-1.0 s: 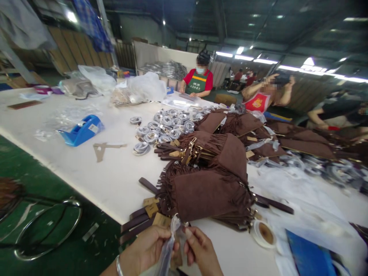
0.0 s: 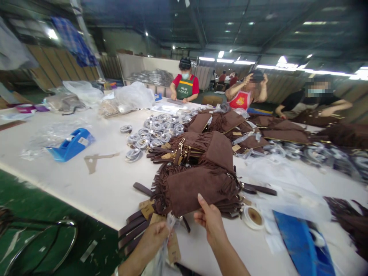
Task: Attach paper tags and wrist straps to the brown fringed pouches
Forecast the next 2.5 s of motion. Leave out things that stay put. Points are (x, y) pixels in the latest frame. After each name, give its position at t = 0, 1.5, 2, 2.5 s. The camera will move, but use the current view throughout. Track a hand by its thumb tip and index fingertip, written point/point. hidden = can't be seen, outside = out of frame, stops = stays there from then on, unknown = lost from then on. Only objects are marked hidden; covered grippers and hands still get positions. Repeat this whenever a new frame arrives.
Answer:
right hand: (199, 196)/(201, 204) (291, 211)/(270, 198) unknown

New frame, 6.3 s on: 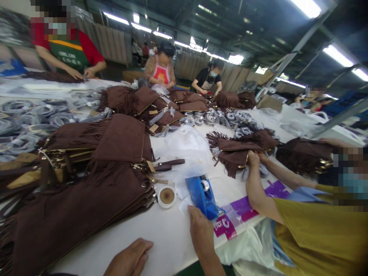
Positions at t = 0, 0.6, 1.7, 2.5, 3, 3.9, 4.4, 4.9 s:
small clear plastic sleeve: (186, 206) (188, 212) outside outside outside outside outside outside
right hand: (194, 214)/(189, 209) (197, 217)/(190, 211) outside outside outside outside outside outside

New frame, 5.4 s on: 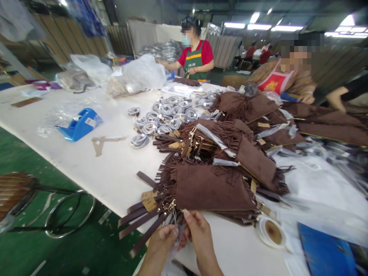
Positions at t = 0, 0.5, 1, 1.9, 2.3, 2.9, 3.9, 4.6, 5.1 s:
small clear plastic sleeve: (178, 235) (177, 230) (179, 224) (182, 226) (185, 226) (182, 225) stops
left hand: (178, 228)/(182, 233) (179, 219)/(183, 219) (178, 219)/(180, 213) (182, 212)/(182, 219) (182, 213)/(184, 218) (184, 217)/(184, 218) (180, 215)/(181, 216) stops
right hand: (187, 212)/(186, 222) (186, 214)/(186, 222) (185, 213)/(185, 221) (187, 221)/(185, 223) (191, 218)/(189, 224) (188, 217)/(186, 222) (187, 220)/(185, 225) stops

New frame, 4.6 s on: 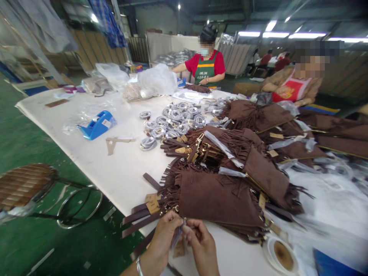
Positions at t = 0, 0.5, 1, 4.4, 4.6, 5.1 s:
right hand: (188, 227)/(186, 226) (187, 225)/(185, 229) (186, 224)/(185, 227) (205, 245)/(203, 251) (189, 225)/(185, 231) (187, 222)/(183, 228)

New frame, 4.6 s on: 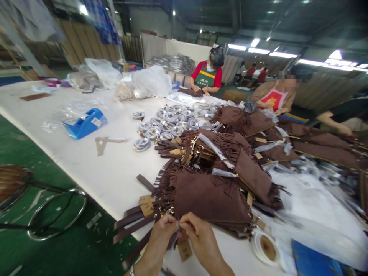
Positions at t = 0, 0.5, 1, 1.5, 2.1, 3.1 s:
right hand: (185, 224)/(182, 231) (184, 222)/(180, 228) (184, 221)/(181, 226) (188, 225)/(183, 215) (191, 226)/(190, 225) (182, 222)/(182, 227)

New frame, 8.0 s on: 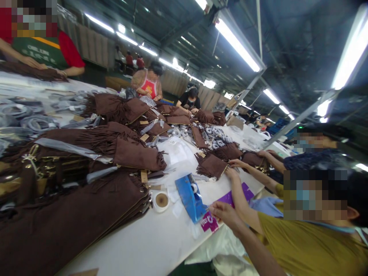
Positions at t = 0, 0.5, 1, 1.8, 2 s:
piece of clear tape: (208, 208) (171, 233) outside outside hidden

